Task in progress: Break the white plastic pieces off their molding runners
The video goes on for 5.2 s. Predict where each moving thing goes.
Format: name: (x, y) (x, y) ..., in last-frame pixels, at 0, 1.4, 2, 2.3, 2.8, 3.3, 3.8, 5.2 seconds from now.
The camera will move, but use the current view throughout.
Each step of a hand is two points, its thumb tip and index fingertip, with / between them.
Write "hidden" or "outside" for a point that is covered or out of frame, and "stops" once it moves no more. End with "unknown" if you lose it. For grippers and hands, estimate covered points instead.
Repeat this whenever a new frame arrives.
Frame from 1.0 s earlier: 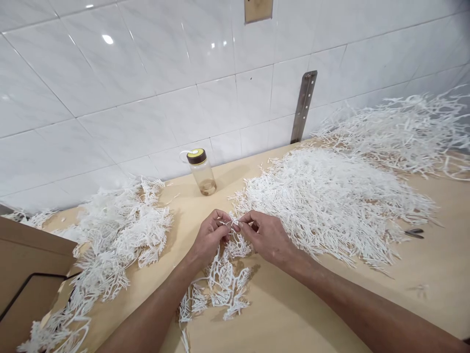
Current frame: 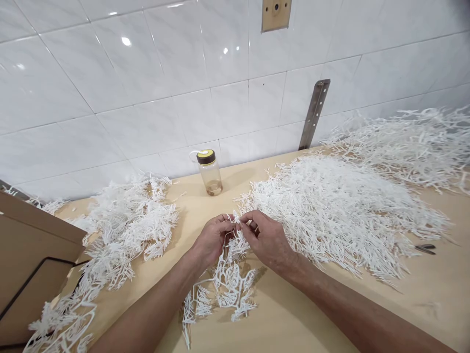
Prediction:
white plastic runner with attached pieces: (233, 269) (226, 270) (226, 275) (228, 278) (227, 279) (226, 280) (224, 272) (222, 280)
left hand: (238, 227)/(235, 223) (238, 217)/(231, 224) (242, 221)/(235, 230) (244, 222)/(237, 233) (248, 224)/(238, 237) (247, 231)/(242, 239) (239, 220)/(234, 229) (246, 230)/(235, 239)
right hand: (245, 223)/(243, 225) (249, 227)/(243, 232) (248, 218)/(244, 216) (247, 221)/(243, 224) (246, 224)/(246, 228) (247, 229)/(252, 236) (259, 218)/(259, 221) (254, 221)/(253, 225)

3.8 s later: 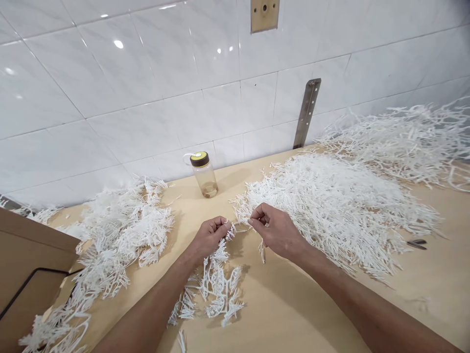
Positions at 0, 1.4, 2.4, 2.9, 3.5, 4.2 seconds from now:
white plastic runner with attached pieces: (220, 277) (217, 285) (224, 284) (225, 285) (219, 288) (221, 292)
left hand: (234, 223)/(230, 232) (240, 233)/(230, 242) (236, 224)/(230, 232) (238, 224)/(231, 234) (237, 230)/(230, 240) (237, 230)/(233, 239)
right hand: (253, 220)/(254, 223) (249, 223)/(249, 227) (238, 229)/(234, 229) (241, 228)/(235, 229) (242, 232)/(236, 236) (245, 228)/(246, 233)

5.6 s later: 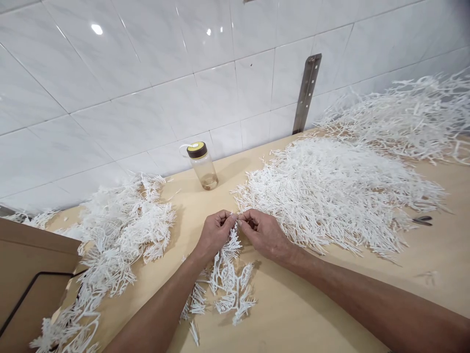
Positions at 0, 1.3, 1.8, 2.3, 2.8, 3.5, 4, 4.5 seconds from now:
white plastic runner with attached pieces: (230, 272) (230, 271) (230, 272) (230, 272) (231, 272) (227, 263) (226, 260) (229, 265)
left hand: (240, 214)/(235, 225) (236, 214)/(233, 223) (237, 216)/(233, 224) (238, 215)/(233, 223) (237, 215)/(233, 222) (229, 209)/(225, 216) (232, 211)/(228, 215) (238, 215)/(232, 221)

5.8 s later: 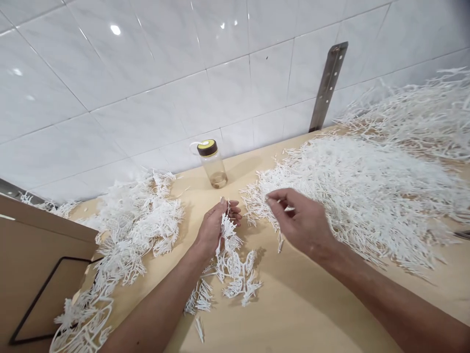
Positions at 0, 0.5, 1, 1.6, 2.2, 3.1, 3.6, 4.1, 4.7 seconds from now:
white plastic runner with attached pieces: (234, 258) (235, 266) (236, 262) (236, 260) (236, 264) (234, 267) (234, 268) (237, 277) (237, 269)
left hand: (227, 199)/(236, 204) (237, 203)/(245, 212) (247, 217)/(245, 213) (241, 213)/(240, 211) (247, 214)/(246, 227) (253, 226)/(247, 234) (249, 232)/(242, 237) (259, 236)/(252, 241) (253, 221)/(248, 234)
right hand: (270, 203)/(266, 200) (243, 230)/(244, 233) (251, 215)/(251, 221) (253, 217)/(253, 215) (255, 214)/(256, 213) (254, 218)/(251, 219) (256, 221)/(255, 227) (276, 205)/(271, 207) (258, 218)/(252, 220)

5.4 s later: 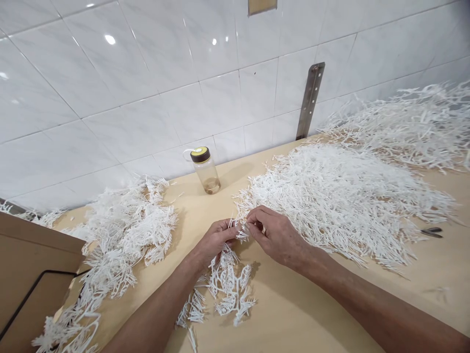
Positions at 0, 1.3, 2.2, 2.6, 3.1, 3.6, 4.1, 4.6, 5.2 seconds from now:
left hand: (247, 227)/(238, 238) (242, 224)/(237, 235) stops
right hand: (253, 223)/(250, 230) (249, 223)/(244, 227) (249, 218)/(244, 220) (246, 224)/(238, 225) (247, 226)/(242, 226) (247, 228)/(243, 229) (249, 233)/(247, 235) (247, 229)/(244, 232) (244, 224)/(241, 228)

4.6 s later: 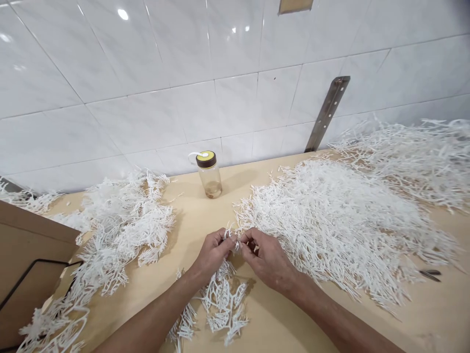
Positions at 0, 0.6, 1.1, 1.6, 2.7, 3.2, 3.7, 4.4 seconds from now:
white plastic runner with attached pieces: (224, 291) (224, 289) (227, 291) (223, 273) (221, 277) stops
left hand: (240, 236)/(233, 248) (240, 238)/(232, 247) (240, 238)/(235, 246) (235, 227)/(230, 235) (237, 229)/(230, 239) (235, 230)/(229, 234) unknown
right hand: (245, 245)/(243, 247) (244, 239)/(239, 242) (243, 239)/(239, 239) (240, 235)/(239, 239) (241, 230)/(237, 229) (239, 233)/(239, 235) (249, 222)/(247, 219) (236, 231)/(232, 231)

